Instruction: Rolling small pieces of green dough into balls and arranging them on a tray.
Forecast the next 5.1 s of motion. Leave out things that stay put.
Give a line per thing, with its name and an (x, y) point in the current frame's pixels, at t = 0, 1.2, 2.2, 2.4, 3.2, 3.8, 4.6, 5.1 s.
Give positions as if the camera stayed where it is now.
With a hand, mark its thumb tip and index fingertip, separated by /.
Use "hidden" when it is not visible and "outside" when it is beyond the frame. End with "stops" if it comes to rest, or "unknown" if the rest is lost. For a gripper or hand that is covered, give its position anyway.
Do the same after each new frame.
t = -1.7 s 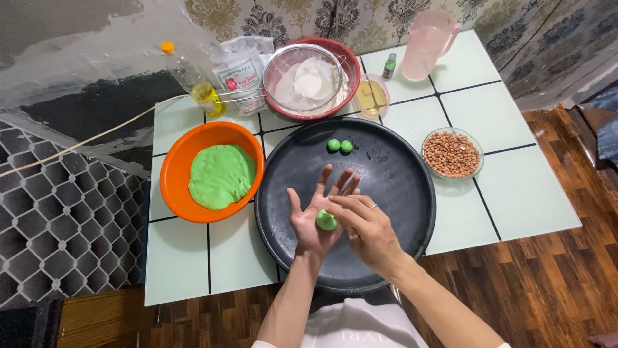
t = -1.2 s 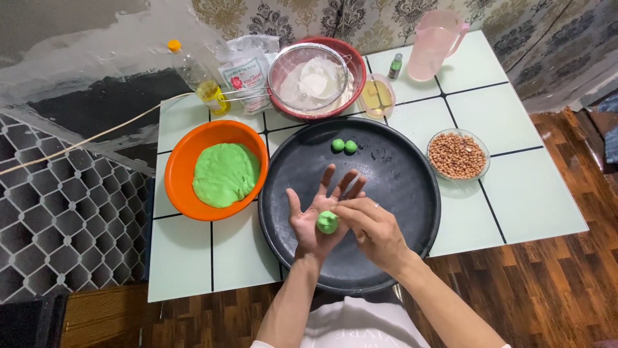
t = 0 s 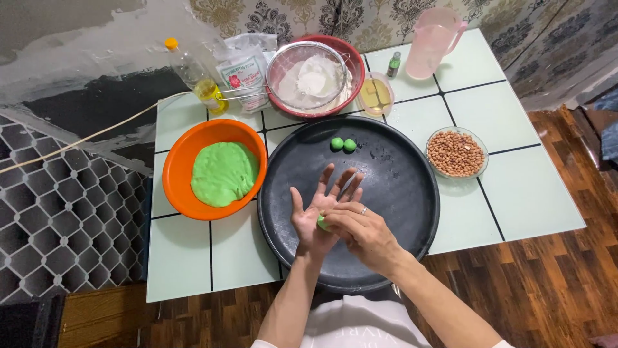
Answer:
green dough ball: (323, 223) (326, 226) (329, 236) (331, 240) (329, 244) (333, 243) (349, 243) (352, 237)
left hand: (286, 188)/(330, 166) (284, 198)/(326, 172) (290, 198)/(332, 177) (292, 202)/(337, 180) (288, 206)/(334, 184) (293, 205)/(338, 183) (325, 231)/(352, 190) (320, 213)/(359, 185)
right hand: (327, 224)/(321, 220) (340, 221)/(330, 212) (337, 234)/(319, 231) (335, 233)/(331, 236) (340, 236)/(332, 237) (344, 237)/(333, 235) (351, 230)/(346, 187) (381, 228)/(376, 183)

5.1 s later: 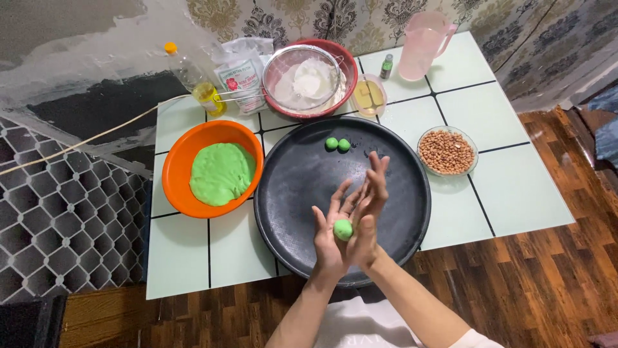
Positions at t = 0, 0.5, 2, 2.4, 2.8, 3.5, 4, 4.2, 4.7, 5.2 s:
green dough ball: (343, 229) (330, 212) (339, 216) (335, 206) hidden hidden (338, 213) hidden hidden hidden
left hand: (313, 207)/(351, 181) (308, 181)/(324, 168) (309, 195)/(345, 175) (301, 180)/(334, 164) (309, 182)/(331, 152) (313, 191)/(352, 164) (285, 188)/(323, 155) (311, 195)/(337, 161) (302, 190)/(336, 161) (320, 202)/(360, 169)
right hand: (368, 218)/(364, 177) (346, 224)/(348, 216) (347, 214)/(343, 213) (356, 192)/(340, 186) (338, 226)/(325, 177) (326, 201)/(324, 151) (321, 219)/(316, 172) (313, 244)/(299, 192) (319, 226)/(310, 170) (320, 203)/(322, 158)

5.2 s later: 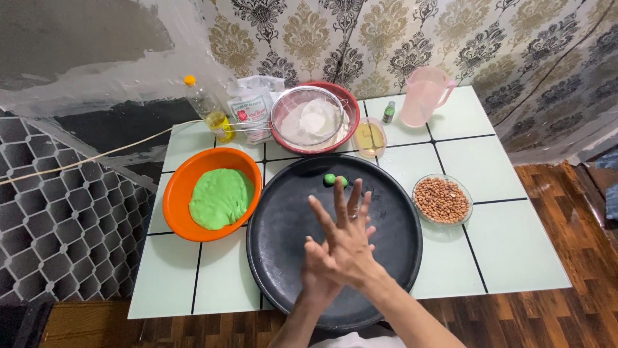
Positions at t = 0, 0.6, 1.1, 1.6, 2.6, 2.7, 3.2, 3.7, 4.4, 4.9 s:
green dough ball: hidden (320, 262) (324, 256) (330, 250) hidden hidden hidden (331, 259) (339, 272) (343, 266)
left hand: (306, 241)/(350, 211) (275, 224)/(312, 197) (289, 227)/(313, 189) (297, 230)/(316, 183) (282, 224)/(321, 202) (288, 231)/(326, 199) (298, 225)/(335, 203) (308, 243)/(332, 206) (354, 290)/(342, 218) (357, 285)/(353, 216)
right hand: (305, 242)/(311, 199) (305, 274)/(307, 225) (340, 287)/(325, 231) (369, 246)/(355, 199) (317, 245)/(320, 201) (298, 290)/(288, 236) (291, 284)/(286, 239) (338, 245)/(339, 205) (345, 244)/(322, 221) (350, 239)/(320, 224)

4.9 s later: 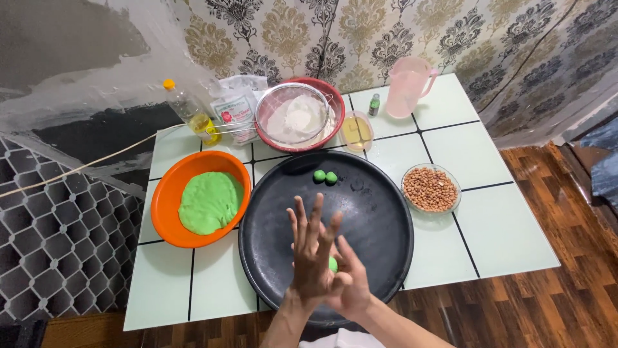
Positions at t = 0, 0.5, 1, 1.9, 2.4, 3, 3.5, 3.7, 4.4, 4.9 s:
green dough ball: (332, 265) (337, 256) (328, 247) (323, 255) hidden hidden (315, 254) (311, 258) (302, 270) (302, 265)
left hand: (345, 284)/(338, 215) (347, 272)/(337, 209) (323, 253)/(310, 200) (264, 236)/(303, 187) (254, 231)/(294, 194) (278, 239)/(321, 212) (253, 237)/(300, 206) (291, 243)/(321, 211) (256, 233)/(302, 206) (262, 229)/(288, 202)
right hand: (339, 237)/(308, 224) (357, 218)/(326, 200) (360, 222)/(340, 191) (328, 269)/(329, 221) (274, 296)/(267, 254) (282, 248)/(283, 206) (297, 249)/(299, 209) (268, 282)/(266, 241) (284, 274)/(284, 232) (284, 291)/(273, 254)

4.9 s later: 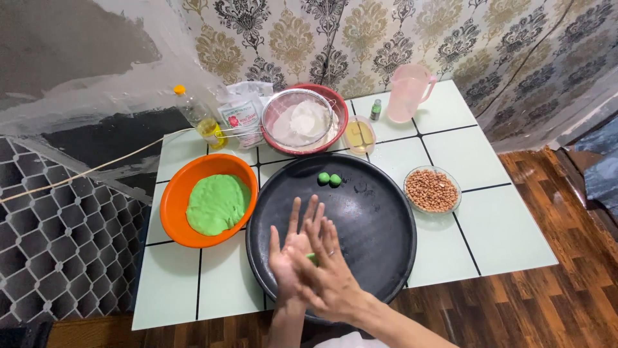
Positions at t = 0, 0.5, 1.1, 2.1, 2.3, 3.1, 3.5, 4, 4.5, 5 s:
green dough ball: (312, 259) (317, 256) (323, 252) (305, 267) hidden hidden hidden hidden (321, 244) (312, 250)
left hand: (273, 225)/(297, 199) (261, 234)/(299, 201) (265, 243)/(314, 210) (257, 232)/(296, 197) (290, 236)/(333, 207) (295, 240)/(331, 205) (267, 234)/(309, 202) (286, 233)/(335, 208) (266, 230)/(309, 202) (259, 223)/(298, 192)
right hand: (295, 284)/(284, 248) (278, 287)/(274, 245) (304, 247)/(312, 204) (281, 297)/(271, 261) (292, 244)/(293, 207) (286, 268)/(283, 224) (287, 276)/(279, 230) (291, 257)/(292, 216) (305, 238)/(307, 199) (296, 259)/(303, 216)

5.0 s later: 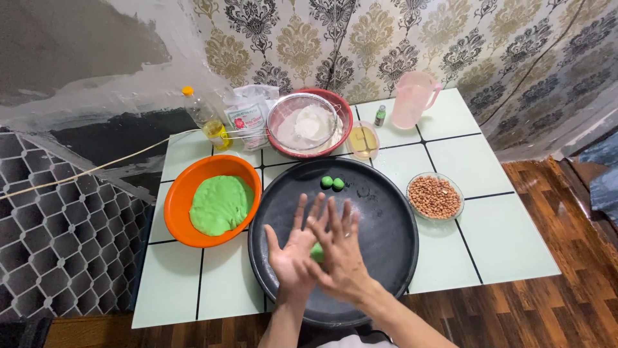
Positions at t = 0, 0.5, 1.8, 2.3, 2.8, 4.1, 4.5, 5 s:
green dough ball: (317, 252) (310, 262) (310, 251) (321, 252) (332, 246) (304, 278) (306, 269) hidden
left hand: (265, 224)/(304, 194) (267, 225)/(300, 196) (260, 231)/(292, 199) (251, 238)/(283, 203) (280, 229)/(304, 200) (251, 237)/(289, 201) (260, 231)/(296, 201) (273, 226)/(305, 199)
right hand: (300, 261)/(309, 217) (291, 294)/(282, 253) (354, 229)/(327, 216) (349, 228)/(322, 209) (356, 223)/(329, 203) (284, 282)/(282, 238) (285, 273)/(282, 232) (275, 287)/(268, 248)

